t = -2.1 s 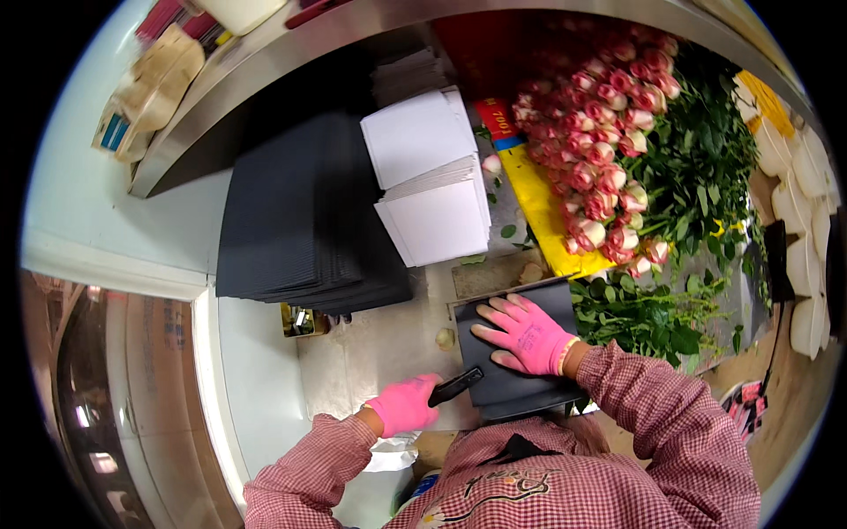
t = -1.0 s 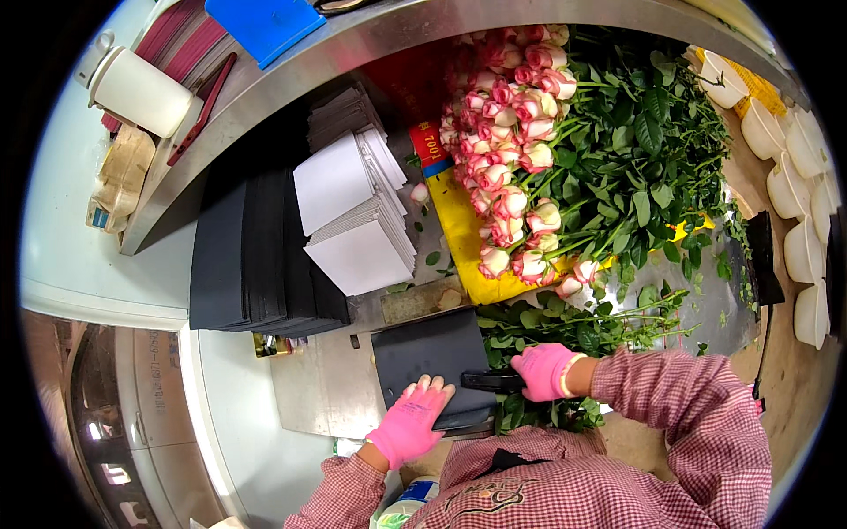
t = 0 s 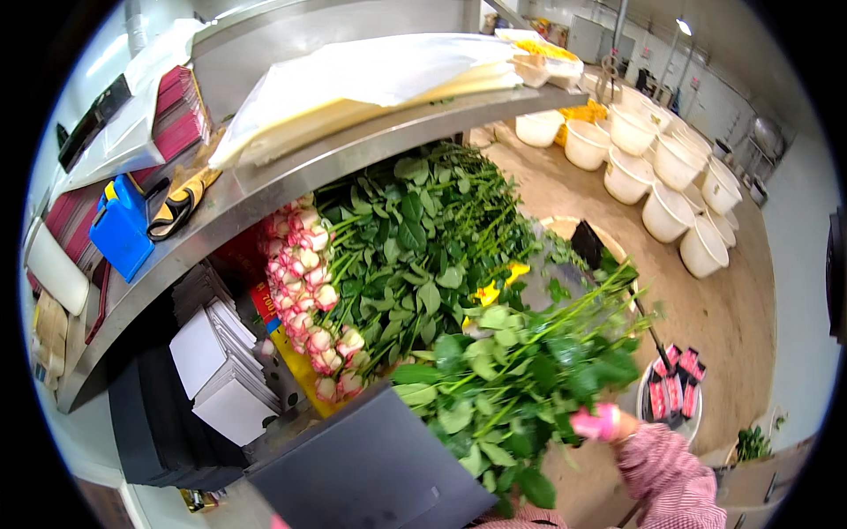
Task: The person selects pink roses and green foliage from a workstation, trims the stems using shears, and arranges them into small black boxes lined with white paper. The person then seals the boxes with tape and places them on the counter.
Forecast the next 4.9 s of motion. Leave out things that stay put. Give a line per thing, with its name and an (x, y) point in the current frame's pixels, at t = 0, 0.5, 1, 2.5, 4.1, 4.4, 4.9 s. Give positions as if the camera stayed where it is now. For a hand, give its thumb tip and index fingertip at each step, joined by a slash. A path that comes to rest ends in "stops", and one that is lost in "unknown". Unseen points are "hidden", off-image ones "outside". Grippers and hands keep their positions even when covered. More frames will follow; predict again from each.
black plier stapler: (539, 459) (597, 402) (486, 392) (559, 444) (546, 433) (431, 466) (278, 517)
rose bouquet wrapped in black card: (443, 430) (506, 411) (521, 422) (505, 415) (497, 393) (515, 397) (515, 397)
left hand: (382, 474)/(387, 462) (456, 413)/(445, 411) (479, 402)/(474, 404) (524, 450)/(524, 446) (525, 448)/(522, 443) (448, 481)/(439, 462) (284, 520)/(272, 516)
right hand: (565, 425)/(556, 425) (624, 394)/(599, 387) (507, 363)/(490, 362) (573, 445)/(571, 442) (566, 440)/(561, 430) (510, 498)/(467, 464) (594, 375)/(586, 392)

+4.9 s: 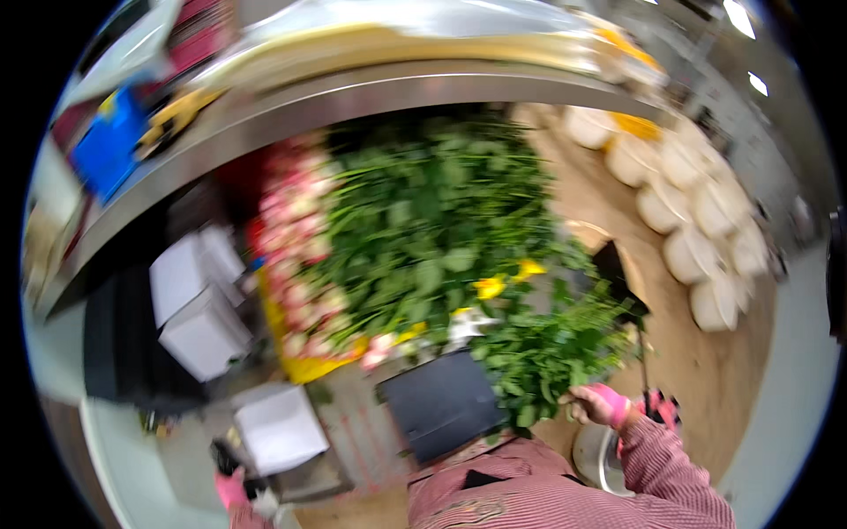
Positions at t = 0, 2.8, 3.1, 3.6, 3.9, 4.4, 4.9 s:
black plier stapler: (229, 463) (264, 484) stops
rose bouquet wrapped in black card: (492, 384) (501, 344) (491, 336) (493, 336) (491, 335) (496, 330) (510, 327)
black stem cutter lever blade: (618, 280) (663, 258) (583, 292) (621, 269) (621, 269) (632, 266) (662, 255)
left hand: (235, 466)/(225, 460) (597, 309)/(595, 307) (594, 306)/(590, 297) (592, 301)/(585, 290) (593, 303)/(587, 294) (593, 298)/(586, 288) (609, 293)/(601, 280)
right hand: (578, 388)/(566, 403) (788, 300)/(779, 265) (627, 411)/(626, 406) (632, 265)/(629, 265) (624, 278)/(624, 271) (674, 383)/(671, 388) (650, 330)/(653, 307)

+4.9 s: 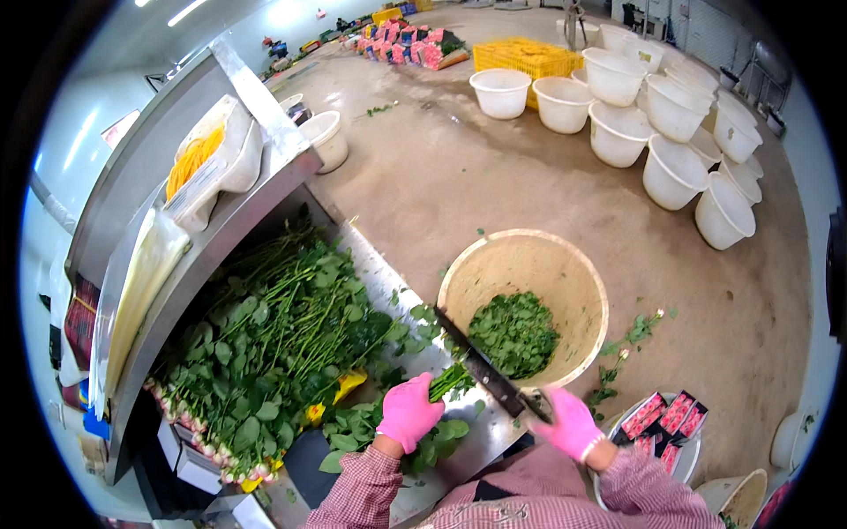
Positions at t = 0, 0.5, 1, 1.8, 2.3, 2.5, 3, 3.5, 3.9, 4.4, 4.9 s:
rose bouquet wrapped in black card: (351, 443) (318, 459) (313, 468) (304, 483) (294, 486) (296, 485) (299, 471) (319, 483) (299, 506) (305, 499) (417, 376)
yellow rubber band: hidden hidden hidden hidden (335, 432) (358, 412) (378, 418) (373, 464) (345, 488) (374, 454) hidden
left hand: (441, 398)/(432, 382) (424, 426)/(421, 413) (409, 444)/(402, 429) (373, 452)/(363, 423) (354, 474)/(342, 444) (350, 443)/(334, 419) (384, 445)/(375, 422) (396, 470)/(388, 450) (366, 488)/(361, 471) (379, 476)/(369, 451) (123, 380)/(108, 373)
right hand: (530, 423)/(540, 386) (484, 274)/(476, 253) (222, 170)/(239, 139) (524, 495)/(506, 497) (370, 471)/(339, 430) (406, 475)/(407, 462) (379, 504)/(381, 486) (329, 440)/(354, 422) (380, 489)/(388, 478) (398, 464)/(375, 444) (458, 382)/(445, 384)

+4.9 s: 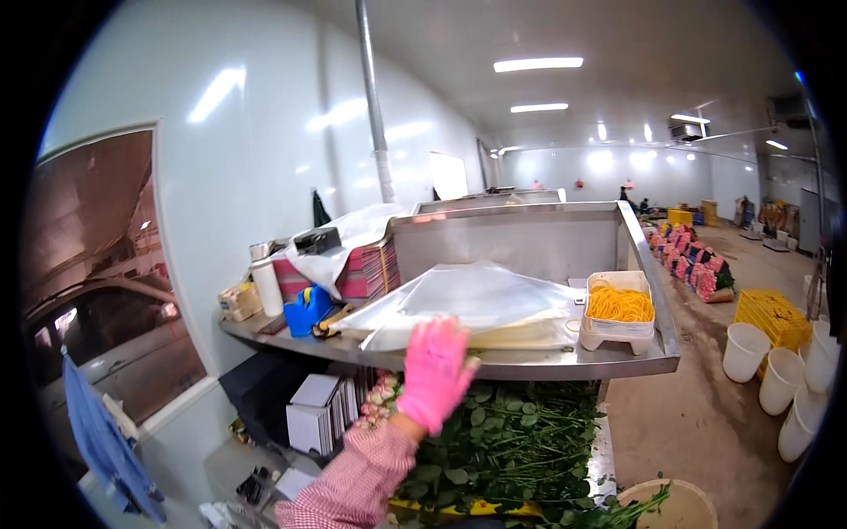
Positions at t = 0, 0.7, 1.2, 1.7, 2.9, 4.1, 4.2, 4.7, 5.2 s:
rose bouquet wrapped in black card: (582, 518) (590, 524) (528, 395) (520, 432) hidden hidden hidden hidden hidden
clear plastic bouquet sleeve: (463, 302) (470, 292) (471, 274) (503, 253) hidden hidden hidden hidden hidden
left hand: (466, 354)/(462, 338) (445, 312)/(433, 309) (478, 291)/(465, 304) (485, 262)/(487, 252) outside unknown
right hand: outside (563, 515)/(580, 520) (530, 389)/(533, 359) (529, 392)/(535, 378) unknown

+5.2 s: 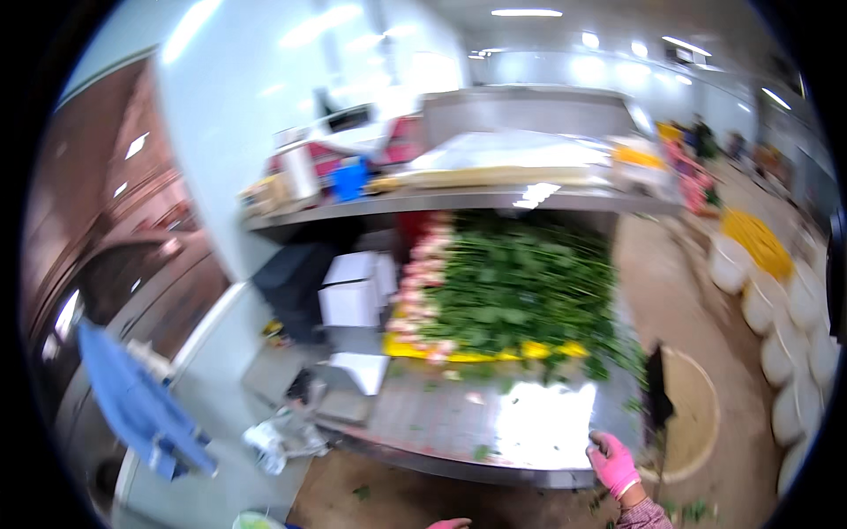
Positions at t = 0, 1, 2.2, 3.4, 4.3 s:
black wrapping card sheet: (288, 275) (214, 293) (310, 376) (303, 397) (298, 389)
white liner card: hidden (250, 327) hidden (291, 378) (299, 386)
white liner card: hidden (299, 291) (299, 291) (299, 291) (327, 305)
left hand: (467, 528)/(471, 517) (278, 471)/(280, 461) (294, 417)/(308, 406) (306, 429)/(310, 405) (306, 417)/(312, 396)
right hand: (590, 451)/(593, 436) (244, 310)/(238, 308) (327, 446)/(330, 446) (336, 386)/(345, 382) (347, 321)/(354, 315)

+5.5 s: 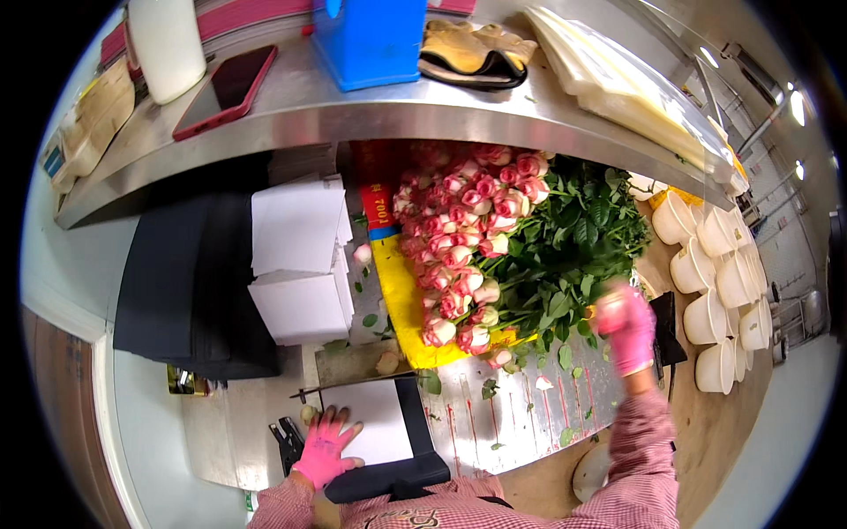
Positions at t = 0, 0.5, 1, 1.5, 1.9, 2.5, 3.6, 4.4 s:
pair of pink roses with leafy stems: (611, 311) (569, 342) (583, 362) (602, 339) (685, 278) (427, 456) (425, 437) (425, 437)
pair of pink roses with leafy stems: hidden hidden hidden hidden hidden hidden (566, 352) (681, 271)
left hand: (362, 462)/(359, 425) (366, 459)/(363, 421) (364, 461)/(361, 425) (363, 462)/(359, 424) (368, 459)/(367, 422) (368, 468)/(374, 440) (369, 440)/(369, 427) (366, 451)/(366, 438)
right hand: (611, 301)/(608, 289) (578, 330)/(575, 314) (584, 360)/(573, 351) (603, 348)/(599, 335) (685, 275)/(683, 255) (412, 471)/(400, 457) (569, 359)/(567, 349) (660, 288)/(654, 273)

